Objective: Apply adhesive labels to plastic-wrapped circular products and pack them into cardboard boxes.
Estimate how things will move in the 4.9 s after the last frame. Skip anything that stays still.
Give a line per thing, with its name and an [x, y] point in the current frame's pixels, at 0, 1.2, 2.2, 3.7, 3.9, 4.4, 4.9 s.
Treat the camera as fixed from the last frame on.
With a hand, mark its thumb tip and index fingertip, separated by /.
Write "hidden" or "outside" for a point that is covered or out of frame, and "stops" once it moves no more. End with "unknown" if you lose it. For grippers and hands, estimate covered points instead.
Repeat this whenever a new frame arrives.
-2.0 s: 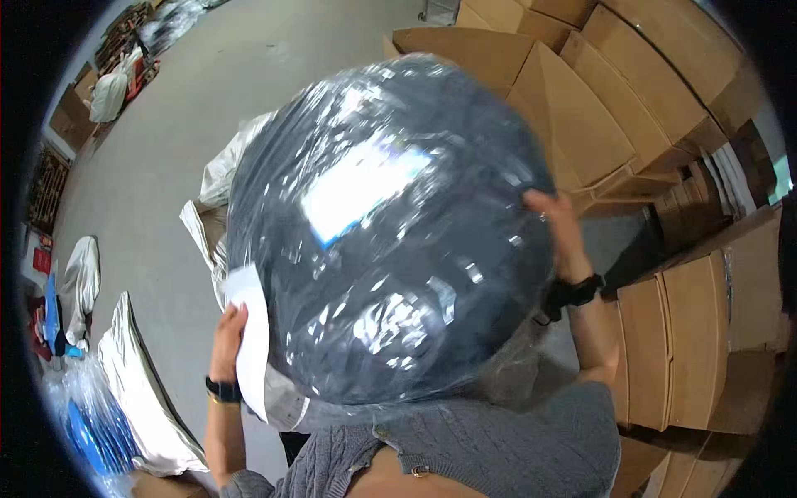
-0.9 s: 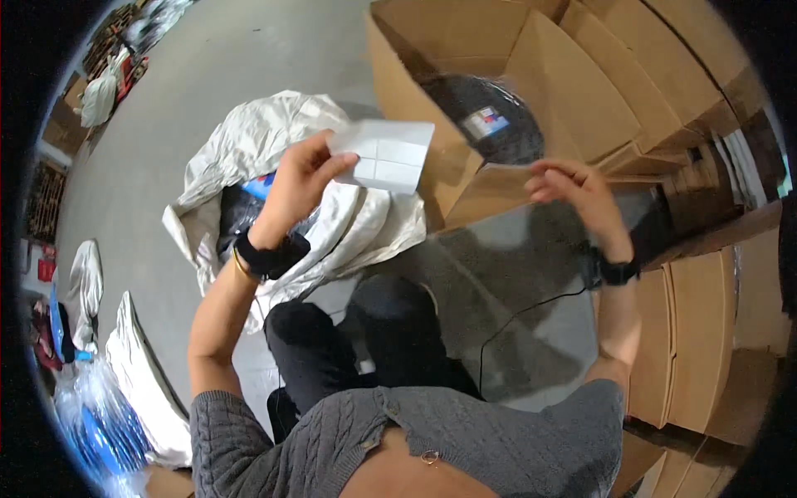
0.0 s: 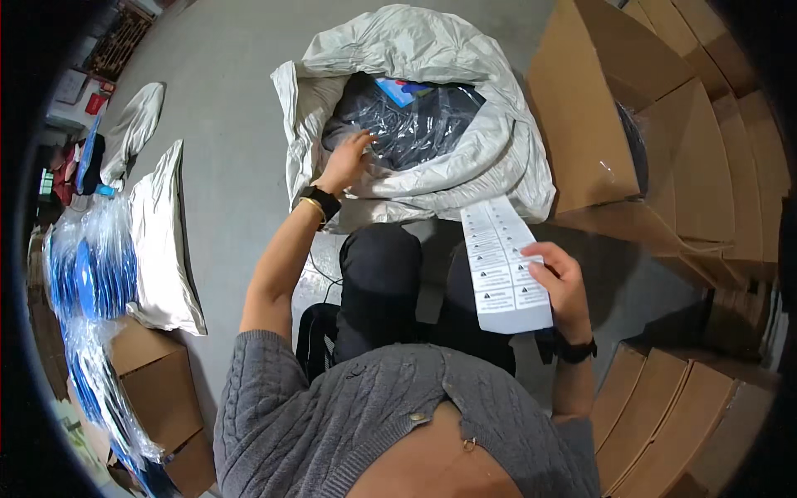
round black product in plastic wrap: [401, 122] [391, 117] [420, 98] [536, 90] [514, 54] [473, 90] [432, 70]
white label sheet: [504, 265] [513, 275] [507, 298] stops
left hand: [370, 153]/[375, 137] [337, 159]/[333, 145] [348, 77]/[354, 81] [237, 100]/[266, 83] [138, 157]/[162, 129] [152, 252]/[130, 224] [195, 350]/[188, 281]
right hand: [532, 269]/[524, 255] [536, 294]/[536, 286] [491, 139]/[449, 142] [704, 294]/[705, 260] [695, 288]/[685, 254] [644, 244]/[632, 217] [645, 224]/[628, 198]

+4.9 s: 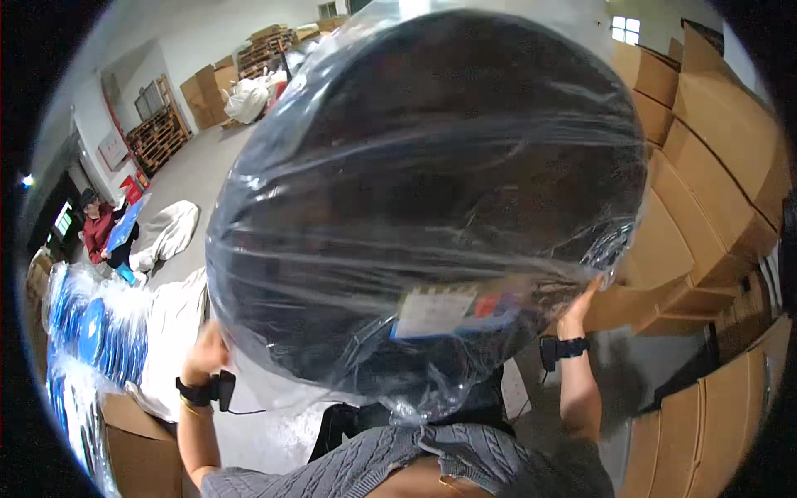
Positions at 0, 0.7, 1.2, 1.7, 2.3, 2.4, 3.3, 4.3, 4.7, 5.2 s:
round black product in plastic wrap: [426, 205] [452, 198] [457, 221] [456, 215] [473, 232] [467, 229] [429, 310] [437, 357] [423, 343] [422, 288]
left hand: [246, 373]/[254, 326] [296, 293]/[289, 272] [261, 73]/[292, 73] [203, 10]/outside [315, 179]/[320, 152] [306, 183]/[310, 151] [315, 318]/[318, 328] [306, 377]/[301, 357] [332, 316]/[336, 313] [313, 277]/[316, 280]
right hand: [598, 275]/[586, 270] [661, 212]/[658, 198] [651, 221]/[649, 206] [670, 219]/[646, 196] [713, 185]/[696, 170] [751, 176]/[736, 158] [533, 350]/[530, 345] [573, 388]/[572, 388] [560, 339]/[551, 346] [547, 299]/[551, 282]

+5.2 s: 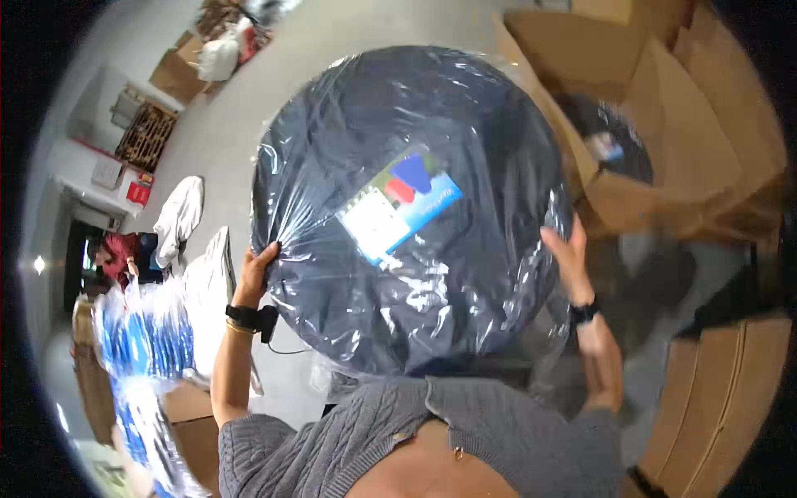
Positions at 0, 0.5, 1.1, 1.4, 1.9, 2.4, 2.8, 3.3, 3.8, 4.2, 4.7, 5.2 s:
round black product in plastic wrap: [411, 212] [426, 157] [428, 220] [434, 260] stops
white label sheet: [524, 358] [524, 358] [524, 358] [524, 358] [524, 358] [546, 279] [543, 279] [573, 295] [567, 291] [592, 263] [416, 282] [355, 324]
left hand: [274, 245]/[279, 246] [205, 286]/[225, 259] [322, 321]/[318, 307] [326, 307]/[340, 301] [292, 332]/[292, 317] [276, 293]/[270, 269] [290, 297]/[284, 271] [307, 289]/[300, 262] [306, 285]/[304, 262] [324, 279]/[318, 243] [407, 279]/[427, 257] [378, 309]/[374, 292]
right hand: [546, 230]/[554, 203] [653, 195]/[671, 137] [541, 310]/[541, 293] [516, 308]/[502, 305] [553, 345]/[556, 342] [537, 323]/[557, 312] [537, 318]/[556, 310] [557, 316]/[571, 321] [545, 321]/[564, 336] [600, 280]/[606, 270] [457, 270]/[447, 214] [443, 301]/[435, 264]

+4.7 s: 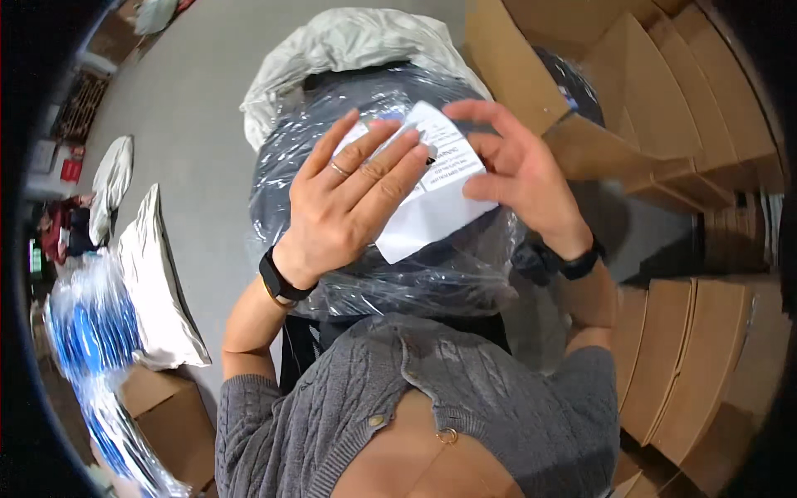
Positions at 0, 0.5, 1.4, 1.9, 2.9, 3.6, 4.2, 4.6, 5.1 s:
round black product in plastic wrap: [384, 193] [384, 193] [384, 193] [384, 193] [486, 104] [561, 71] stops
white label sheet: [421, 184] [363, 235] [326, 183] [291, 162] [328, 137] outside [315, 125] [357, 169] [343, 154]
large white woven sack: [355, 56] [355, 56] [355, 56] [355, 56] [355, 56] [355, 56] [378, 105] [356, 100] [342, 81]
small white warning sticker: hidden [427, 190] [389, 111] [390, 135] hidden hidden hidden hidden hidden
left hand: [401, 187]/[430, 158] [363, 226]/[362, 202] [356, 217]/[370, 207] [339, 230]/[350, 224] [301, 78]/[314, 81] outside [285, 112]/[286, 123] [360, 164]/[353, 168] [327, 150]/[334, 155]
right hand: [463, 175]/[449, 116] [442, 212]/[430, 171] [391, 101]/[395, 106] [386, 136]/[404, 132] [664, 106]/[630, 84] [649, 103]/[643, 100] [414, 103]/[414, 99] [404, 150]/[416, 152] [407, 95]/[413, 109]

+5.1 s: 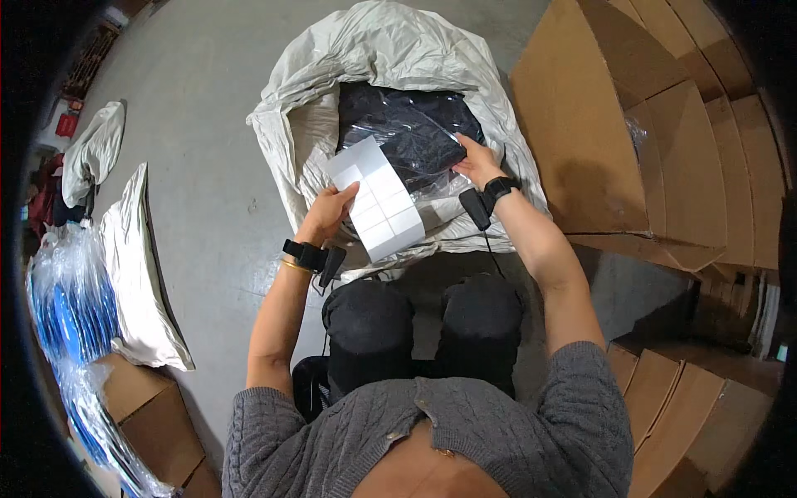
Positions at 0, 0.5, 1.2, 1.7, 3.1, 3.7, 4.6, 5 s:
round black product in plastic wrap: [408, 139] [402, 122] [493, 80] [504, 408] [531, 442] [383, 400] [424, 303] [459, 283]
white label sheet: [376, 199] [399, 212] [382, 154] [416, 402] [319, 332] [255, 356] [277, 318] [262, 294]
left hand: [355, 184]/[362, 189] [386, 167]/[389, 156] [381, 96]/[406, 95] [373, 377]/[382, 363] [271, 292]/[299, 271] [203, 326]/[226, 308] [245, 273]/[263, 273] [237, 254]/[253, 244]
right hand: [460, 134]/[459, 147] [461, 99]/[450, 111] [592, 227]/[559, 219] [576, 249]/[550, 246] [778, 262]/[767, 225] [555, 292]/[547, 231] [569, 244]/[547, 242] [623, 232]/[622, 212]

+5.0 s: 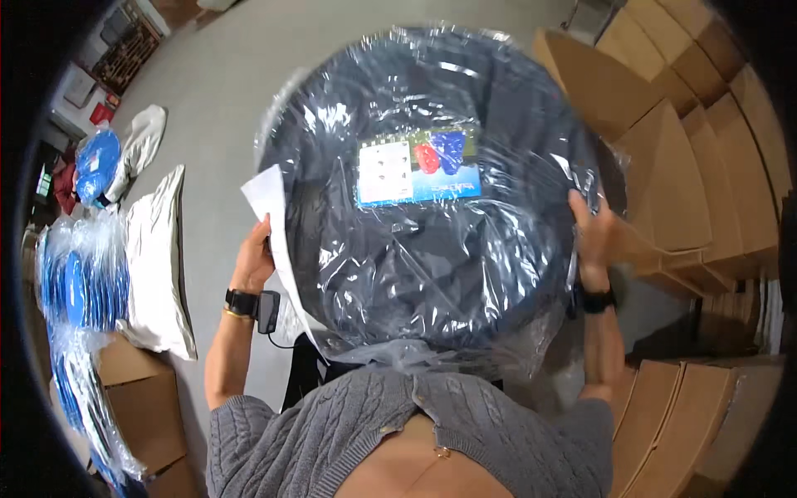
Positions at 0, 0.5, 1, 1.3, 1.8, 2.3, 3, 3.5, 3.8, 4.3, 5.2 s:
round black product in plastic wrap: [430, 193] [453, 10] [414, 193] [419, 302] [409, 263] [415, 258] [420, 262] [458, 191] [448, 113] [451, 118] [407, 197]
white label sheet: [281, 255] [223, 236] [197, 205] [237, 251] [307, 309] [309, 308] [304, 301] [294, 290] [255, 252] [217, 216] [190, 190]
left hand: [269, 217]/[283, 213] [159, 190]/[166, 174] [179, 115]/[200, 114] [266, 238]/[278, 244] [301, 253]/[316, 260] [298, 262]/[312, 264] [298, 255]/[315, 261] [280, 236]/[300, 231] [221, 203]/[240, 187] [177, 138]/[196, 122] [228, 138]/[232, 137]
right hand: [579, 195]/[580, 185] [688, 220]/[662, 182] [628, 190]/[606, 177] [588, 216]/[581, 189] [525, 263]/[528, 214] [427, 217]/[440, 185] [530, 224]/[531, 224] [621, 213]/[619, 194] [654, 249]/[660, 229] [657, 213]/[636, 193] [549, 151]/[530, 145]

